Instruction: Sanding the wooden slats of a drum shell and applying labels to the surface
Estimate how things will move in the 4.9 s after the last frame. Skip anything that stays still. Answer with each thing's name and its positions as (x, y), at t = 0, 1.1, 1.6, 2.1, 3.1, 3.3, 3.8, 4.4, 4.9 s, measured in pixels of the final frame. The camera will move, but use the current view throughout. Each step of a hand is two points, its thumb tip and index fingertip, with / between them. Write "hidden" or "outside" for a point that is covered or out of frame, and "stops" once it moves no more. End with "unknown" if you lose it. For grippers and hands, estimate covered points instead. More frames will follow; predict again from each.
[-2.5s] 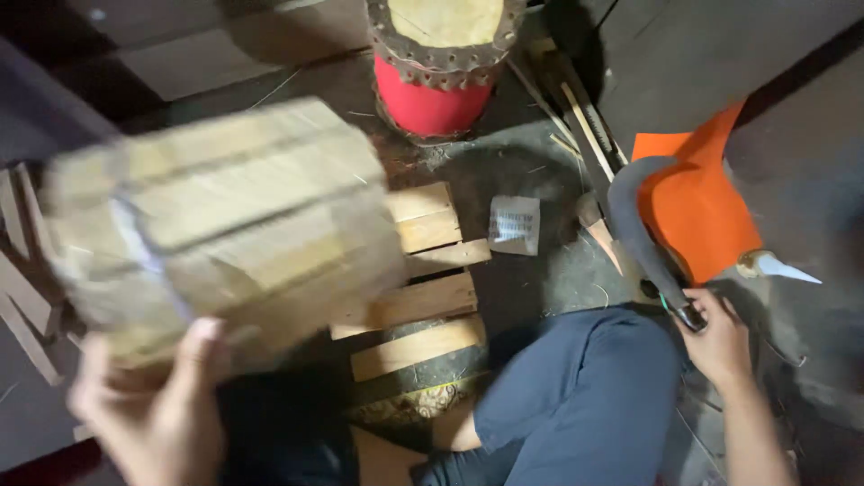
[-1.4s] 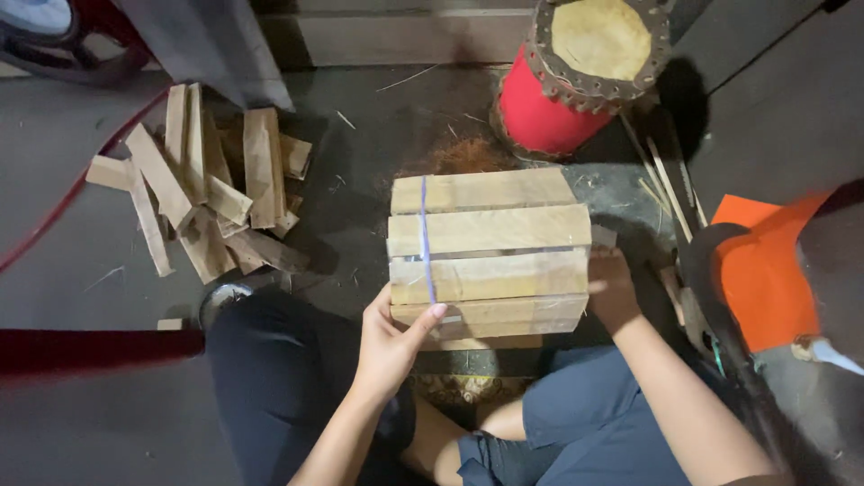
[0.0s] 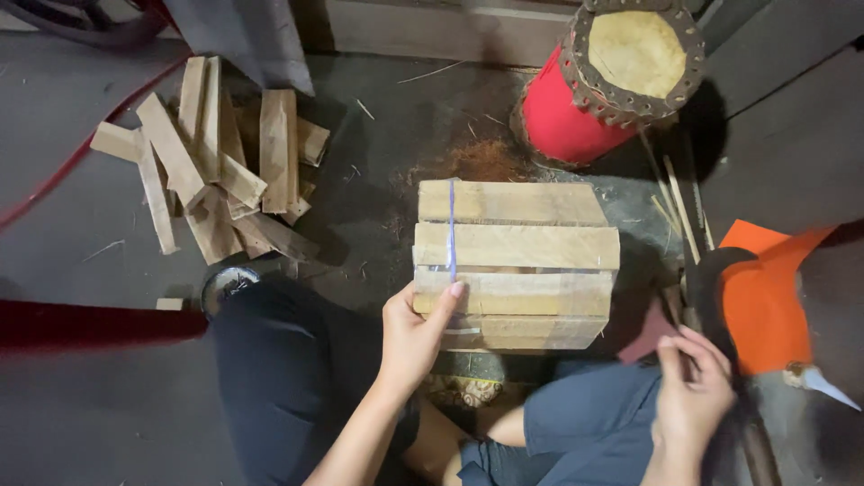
wooden slat drum shell: (516, 265) (499, 265) (521, 276) (521, 276) (532, 290) stops
piece of sandpaper: (653, 336) (553, 240) (543, 268) (529, 273) (533, 261) (531, 261) (526, 256) (535, 249) (535, 251)
left hand: (457, 288)/(453, 304) (454, 286)/(436, 315) (468, 305)/(459, 316) (459, 289)/(451, 305) (269, 377)/(252, 348) (205, 450)/(238, 401) outside outside outside
right hand: (666, 340)/(672, 338) (531, 297)/(532, 251) (493, 308)/(511, 257) (481, 308)/(504, 255) (490, 304)/(515, 251) stops

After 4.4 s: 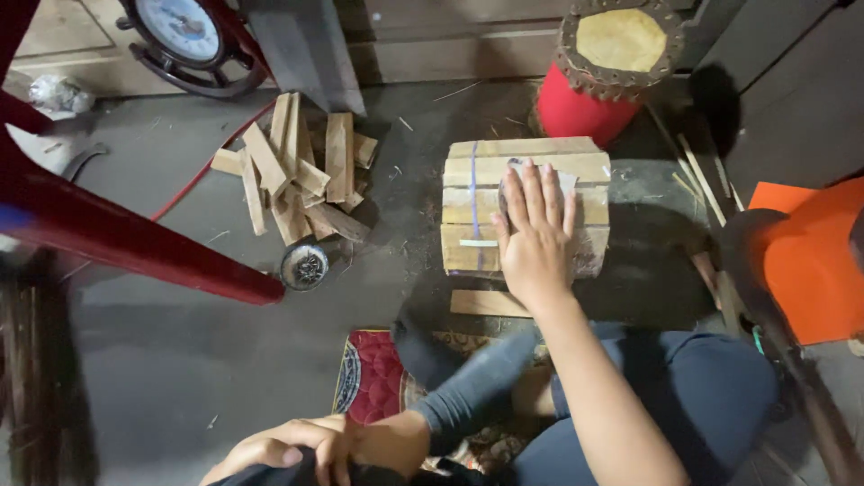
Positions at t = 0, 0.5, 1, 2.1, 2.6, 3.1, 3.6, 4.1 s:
wooden slat drum shell: (525, 209) (525, 209) (524, 206) (520, 188) (523, 188) (523, 193) stops
piece of sandpaper: (537, 188) (537, 189) (536, 191) (534, 177) (535, 212) (532, 231) (536, 205) (534, 204)
left hand: (302, 452)/(316, 478) (264, 393)/(285, 407) (278, 301)/(289, 306) (473, 172)/(483, 180) (477, 188)/(484, 187) (474, 215)/(470, 217) stops
right hand: (494, 215)/(507, 170) (494, 216)/(506, 170) (494, 217)/(506, 171) (499, 215)/(503, 168) (498, 244)/(506, 199) (496, 259)/(504, 217) (504, 241)/(507, 196) (504, 248)/(503, 196)

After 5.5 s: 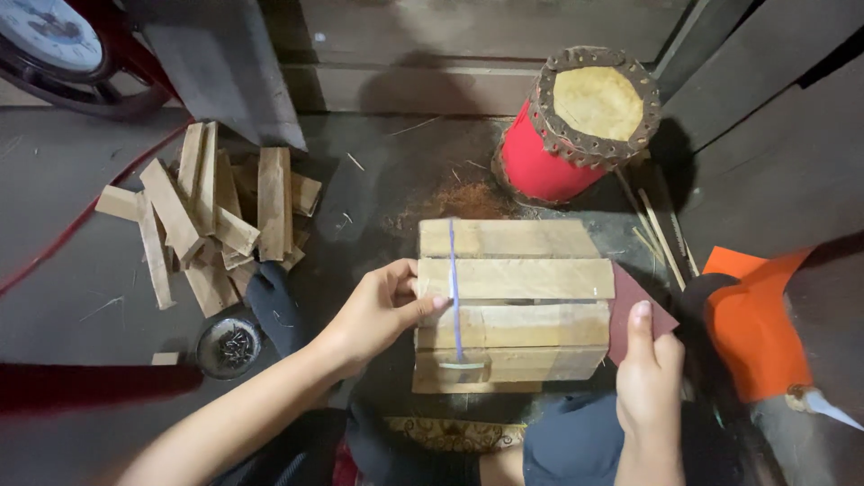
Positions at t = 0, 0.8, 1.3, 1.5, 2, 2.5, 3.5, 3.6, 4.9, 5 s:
piece of sandpaper: (637, 312) (606, 321) (555, 300) (534, 331) (534, 330) (532, 329) (537, 310) (538, 308) (540, 311) (537, 322)
left hand: (445, 302)/(442, 286) (467, 326)/(469, 310) (464, 317)/(465, 315) (465, 314)/(452, 327) (464, 316)/(443, 329) (464, 320)/(442, 333) (465, 315)/(457, 319) stops
right hand: (643, 309)/(619, 314) (588, 373)/(591, 322) (511, 342)/(517, 291) (497, 365)/(494, 318) (504, 362)/(494, 314) (498, 359)/(492, 312) (507, 350)/(500, 297) (505, 350)/(500, 296) (500, 346)/(502, 296) (501, 358)/(498, 307)

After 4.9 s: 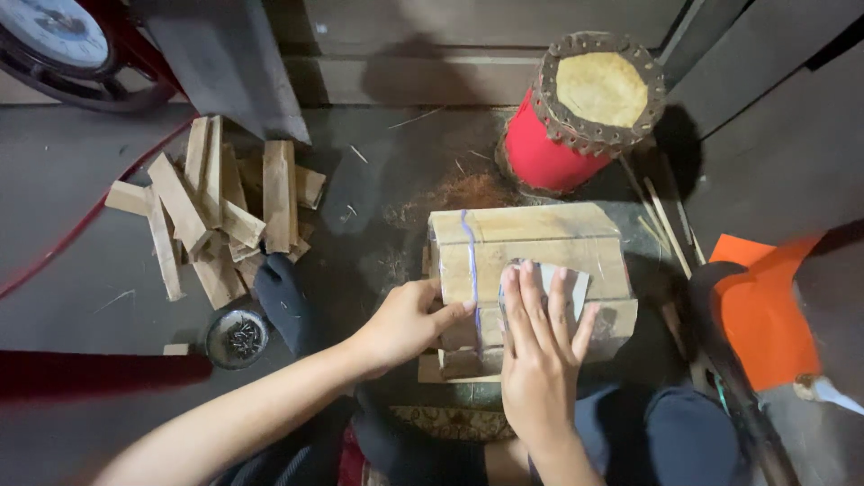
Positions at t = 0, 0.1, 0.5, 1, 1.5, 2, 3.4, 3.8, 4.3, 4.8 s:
wooden slat drum shell: (531, 286) (531, 286) (528, 286) (533, 295) (538, 287) (545, 278) (542, 275) (538, 273) (535, 270) (531, 264)
piece of sandpaper: (545, 293) (542, 304) (579, 268) (663, 304) (665, 319) (685, 319) (559, 330) (556, 326) (555, 322) (567, 267)
left hand: (472, 304)/(464, 307) (471, 304)/(465, 308) (471, 307)/(459, 316) (470, 323)/(447, 300) (475, 322)/(476, 291) (484, 314)/(483, 298) (486, 313)/(479, 296) (484, 312)/(477, 296) (482, 303)/(477, 286) (468, 282)/(470, 275)
right hand: (506, 328)/(507, 278) (507, 340)/(504, 290) (553, 313)/(560, 267) (659, 303)/(643, 280) (649, 307)/(634, 282) (686, 332)/(677, 316) (517, 355)/(523, 315) (519, 354)/(526, 313) (522, 350)/(523, 306) (517, 301)/(534, 253)

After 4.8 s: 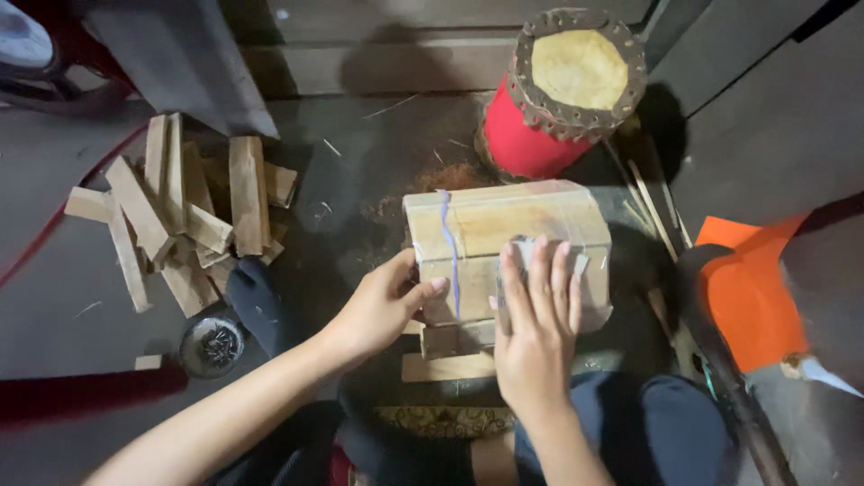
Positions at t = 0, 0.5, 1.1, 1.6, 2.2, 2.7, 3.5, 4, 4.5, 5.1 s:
piece of sandpaper: (543, 266) (527, 267) (509, 319) (504, 327) (506, 325) (503, 332) (509, 282) (508, 285) (509, 288) (511, 312)
left hand: (442, 283)/(445, 276) (444, 296)/(436, 281) (446, 282)/(426, 287) (445, 284)/(425, 289) (445, 287)/(427, 289) (444, 283)/(426, 285) (440, 286)/(404, 211) (443, 292)/(440, 227) stops
right hand: (492, 303)/(508, 251) (484, 305)/(486, 255) (471, 343)/(475, 298) (470, 351)/(471, 306) (476, 349)/(474, 306) (477, 358)/(470, 316) (481, 327)/(471, 272) (483, 333)/(473, 276) (486, 333)/(473, 276) (481, 352)/(476, 296)

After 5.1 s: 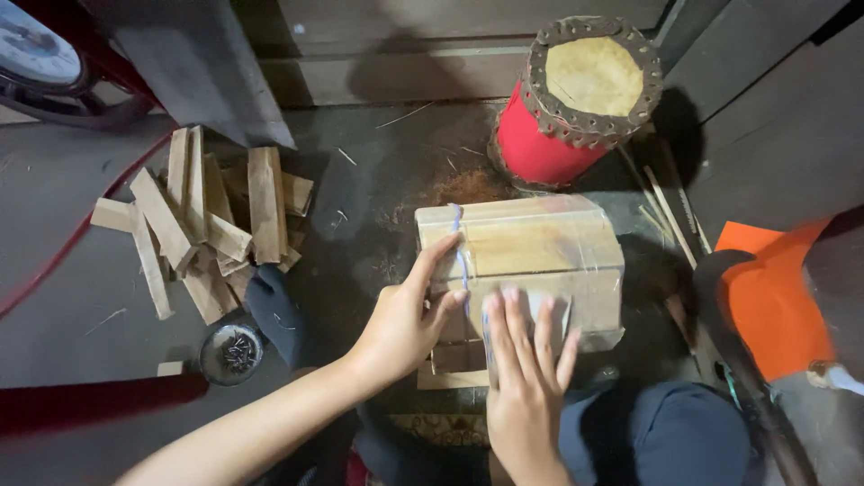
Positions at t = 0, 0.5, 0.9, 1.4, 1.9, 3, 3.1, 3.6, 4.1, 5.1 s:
piece of sandpaper: (528, 320) (528, 313) (533, 292) (554, 294) (565, 309) (563, 340) (560, 317) (546, 325) (526, 332) (522, 329)
right hand: (499, 361)/(493, 304) (498, 357)/(492, 300) (508, 336)/(505, 281) (530, 337)/(529, 285) (541, 340)/(542, 301) (540, 367)/(526, 321) (543, 356)/(530, 306) (521, 355)/(512, 314) (506, 363)/(494, 322) (508, 362)/(490, 323)

